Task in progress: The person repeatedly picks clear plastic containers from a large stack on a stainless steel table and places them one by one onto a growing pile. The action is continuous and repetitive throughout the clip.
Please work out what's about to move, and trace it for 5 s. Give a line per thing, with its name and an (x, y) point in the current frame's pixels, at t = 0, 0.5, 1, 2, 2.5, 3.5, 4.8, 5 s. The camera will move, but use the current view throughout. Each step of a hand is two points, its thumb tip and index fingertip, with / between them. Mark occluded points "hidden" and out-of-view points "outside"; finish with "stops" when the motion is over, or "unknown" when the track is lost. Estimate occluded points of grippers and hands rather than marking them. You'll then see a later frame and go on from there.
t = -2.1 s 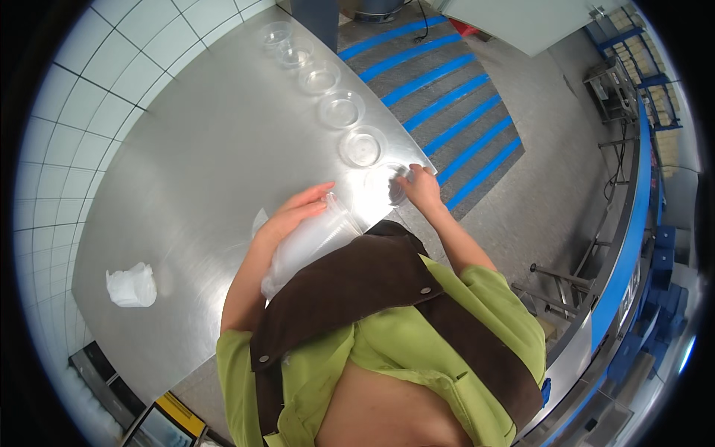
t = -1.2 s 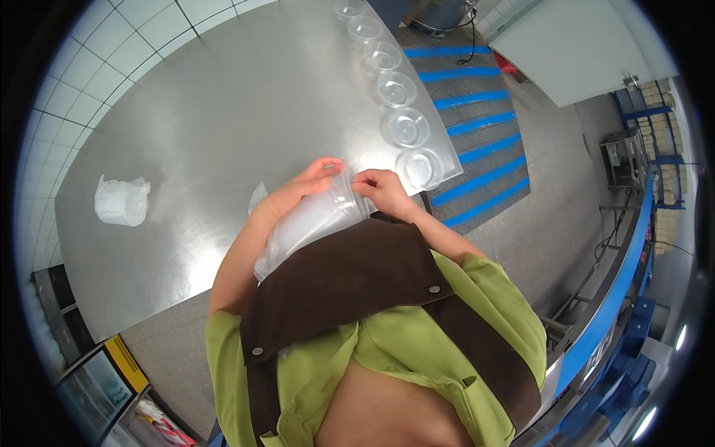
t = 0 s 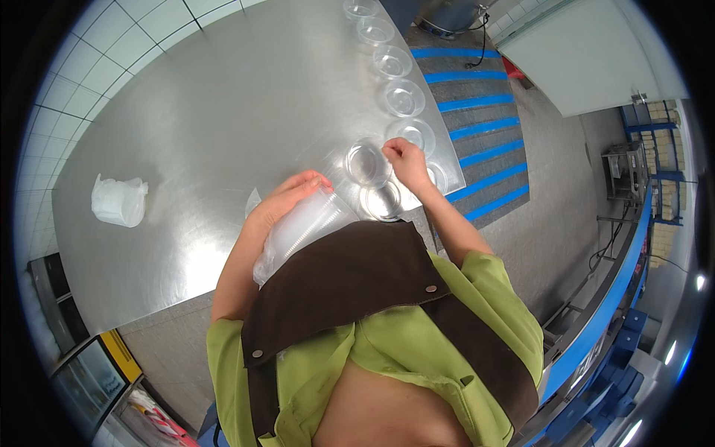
stack of clear containers in a plastic sleeve: (304, 229) (312, 225) (301, 223) (298, 218) (299, 215) (300, 218) (295, 206) (299, 205)
clear plastic container: (366, 163) (371, 142) stops
clear plastic container: hidden (344, 196) (342, 181) (352, 103) stops
left hand: (320, 184)/(333, 179) (324, 191)/(333, 171) (314, 187)/(327, 180) (308, 184)/(326, 179) (304, 180)/(318, 168) (302, 181)/(317, 173) (299, 175)/(320, 170) (302, 172)/(319, 164)
right hand: (385, 150)/(386, 148) (341, 192)/(336, 176) (343, 161)/(342, 159) (366, 78)/(367, 83) (433, 75)/(444, 78) (338, 139)/(342, 111) (332, 70)/(335, 66) (312, 164)/(305, 158)

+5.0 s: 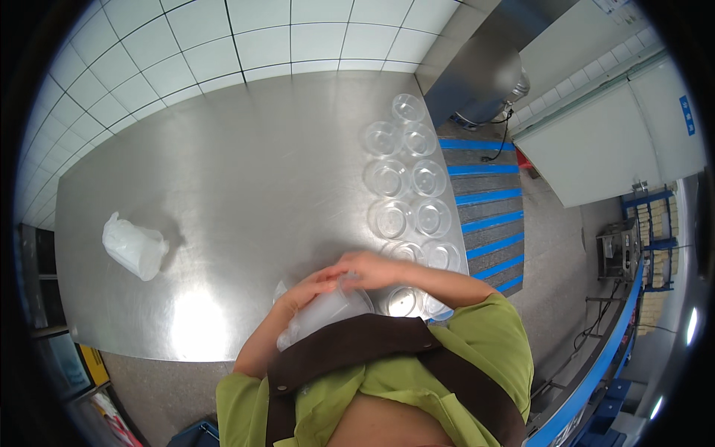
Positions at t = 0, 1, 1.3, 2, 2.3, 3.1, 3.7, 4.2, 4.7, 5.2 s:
stack of clear containers in a plastic sleeve: (327, 310) (319, 310) (312, 312) (314, 308) (311, 312) (316, 310) (311, 318) (313, 331) (312, 347) (308, 367)
clear plastic container: hidden hidden (319, 200) (332, 100) stops
clear plastic container: hidden hidden hidden hidden (328, 266) (338, 133) stops
clear plastic container: hidden hidden hidden hidden hidden (337, 299) (342, 171) stops
clear plastic container: hidden hidden hidden hidden hidden hidden hidden (337, 270) (350, 212) (350, 212)
left hand: (336, 284)/(349, 272) (327, 286)/(343, 272) (319, 285)/(339, 283) (316, 284)/(336, 273) (316, 284)/(334, 277) (319, 290)/(336, 279) (316, 296)/(335, 283) (315, 301)/(331, 295) (320, 330)/(335, 312) (315, 356)/(335, 335)
right hand: (346, 275)/(338, 267) (336, 284)/(329, 275) (339, 196)/(341, 199) (331, 282)/(320, 278) (335, 244)/(332, 240) (335, 284)/(330, 278) (340, 229)/(337, 228) (357, 254)/(355, 251) (338, 291)/(332, 282) (376, 257)/(379, 258)

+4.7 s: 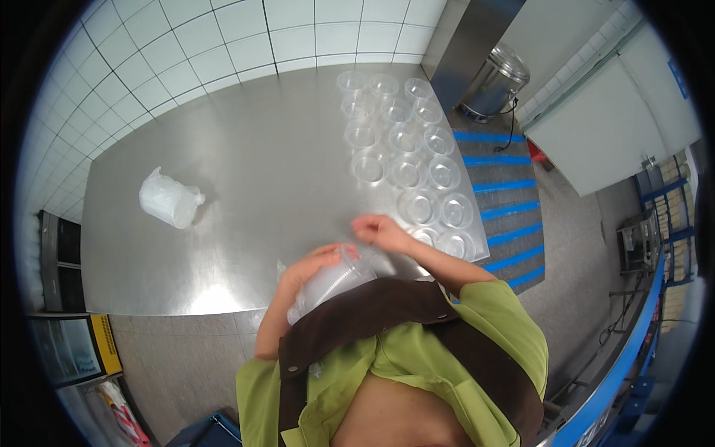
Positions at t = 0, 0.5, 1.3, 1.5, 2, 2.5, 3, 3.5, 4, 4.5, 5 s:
stack of clear containers in a plastic sleeve: (332, 280) (327, 302) (337, 325) (338, 331) (308, 309) (264, 298) (272, 284) (261, 277) (268, 281) (260, 270) (267, 270)
clear plastic container: hidden hidden (365, 267) (375, 246) stops
clear plastic container: hidden hidden hidden hidden hidden hidden (366, 246) (346, 206) (331, 209) stops
clear plastic container: hidden hidden hidden hidden hidden hidden hidden hidden hidden (341, 176) (325, 170)
left hand: (341, 257)/(356, 249) (335, 283)/(355, 273) (345, 305)/(360, 289) (345, 310)/(361, 300) (319, 286)/(337, 276) (288, 279)/(303, 282) (294, 255)/(312, 259) (273, 255)/(295, 251) (274, 264)/(299, 255) (254, 252)/(291, 249) (265, 253)/(292, 246)
right hand: (359, 233)/(354, 227) (394, 209)/(397, 211) (384, 262)/(384, 259) (393, 241)/(396, 239) (332, 286)/(331, 277) (352, 272)/(353, 275) (380, 256)/(380, 261) (360, 214)/(365, 220) (289, 260)/(289, 252) (352, 174)/(361, 174) (283, 244)/(280, 239)

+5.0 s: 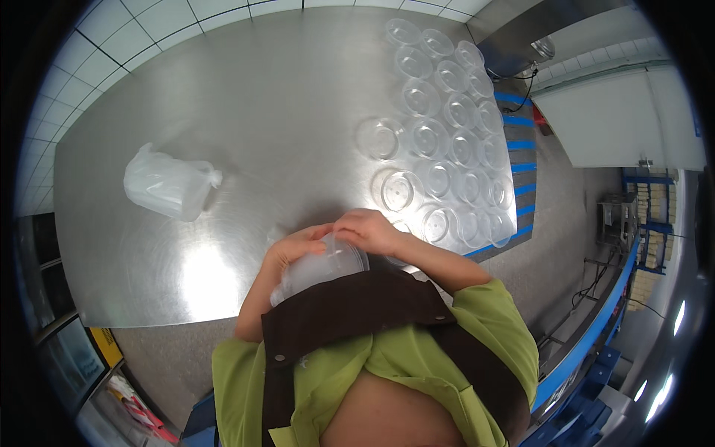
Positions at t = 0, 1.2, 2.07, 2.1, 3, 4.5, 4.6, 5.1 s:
stack of clear containers in a plastic sleeve: (323, 265) (313, 259) (307, 256) (307, 254) (307, 256) (298, 257) (297, 259) (299, 272)
clear plastic container: hidden (374, 88) (372, 55) stops
clear plastic container: hidden hidden (323, 171) (327, 138) (365, 25) stops
left hand: (326, 249)/(343, 229) (318, 239)/(344, 232) (304, 237)/(334, 229) (303, 237)/(335, 230) (300, 238)/(326, 228) (286, 245)/(324, 228) (285, 250)/(321, 230) (290, 251)/(321, 237)
right hand: (341, 233)/(336, 226) (383, 79)/(387, 80) (344, 158)/(343, 155) (350, 125)/(352, 125) (319, 236)/(317, 229) (341, 85)/(341, 91) (332, 97)/(331, 103) (324, 199)/(324, 199)

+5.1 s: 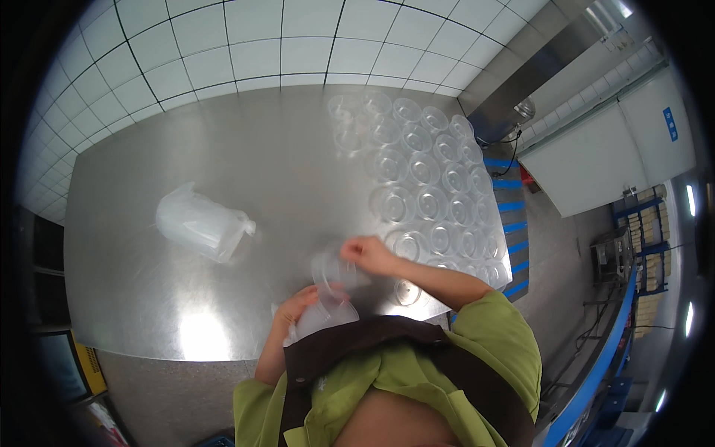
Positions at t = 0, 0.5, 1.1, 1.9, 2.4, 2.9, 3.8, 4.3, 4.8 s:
stack of clear containers in a plastic sleeve: (322, 317) (319, 320) (314, 327) (313, 329) (311, 346) (305, 358) (301, 363) (258, 352) (249, 347)
clear plastic container: (334, 272) (360, 182) (360, 182) (360, 182) (360, 182) (360, 182) (360, 182) hidden hidden
clear plastic container: hidden hidden hidden hidden hidden (332, 348) (372, 300) stops
clear plastic container: hidden hidden hidden hidden hidden hidden (331, 351) (301, 347) (338, 319)
left hand: (316, 297)/(341, 288) (312, 302)/(334, 291) (317, 305)/(336, 299) (320, 307)/(332, 293) (312, 328)/(335, 317) (311, 347)/(329, 337) (324, 355)/(340, 337) (269, 344)/(293, 332) (269, 334)/(288, 336)
right hand: (346, 254)/(345, 254) (341, 233)/(340, 236) (362, 227)/(361, 230) (327, 310)/(326, 301) (370, 277)/(367, 278) (332, 336)/(333, 334) (329, 345)/(331, 336) (305, 339)/(308, 336) (349, 323)/(350, 329)

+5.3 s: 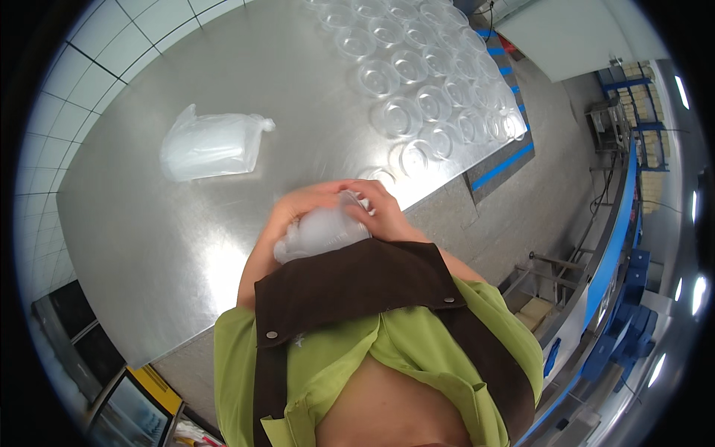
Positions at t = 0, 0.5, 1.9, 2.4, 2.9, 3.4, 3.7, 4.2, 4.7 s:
stack of clear containers in a plastic sleeve: (322, 232) (306, 231) (306, 207) (301, 209) (306, 210) (296, 202) stops
clear plastic container: (355, 212) (362, 148) (359, 141) stops
clear plastic container: hidden hidden hidden hidden hidden hidden hidden (279, 27) (283, 7)
left hand: (339, 199)/(362, 187) (307, 204)/(326, 195) (299, 179)/(326, 174) (283, 174)/(318, 177) (294, 184)/(320, 180) (280, 179)/(311, 172) (281, 178)/(312, 171) (276, 186)/(308, 180) (272, 191)/(307, 182)
right hand: (355, 206)/(355, 191) (386, 141)/(391, 136) (340, 129)/(343, 113) (336, 74)/(343, 77) (306, 180)/(298, 173) (315, 39)/(321, 45) (311, 65)/(319, 54) (299, 26)/(305, 33) (284, 115)/(281, 111)

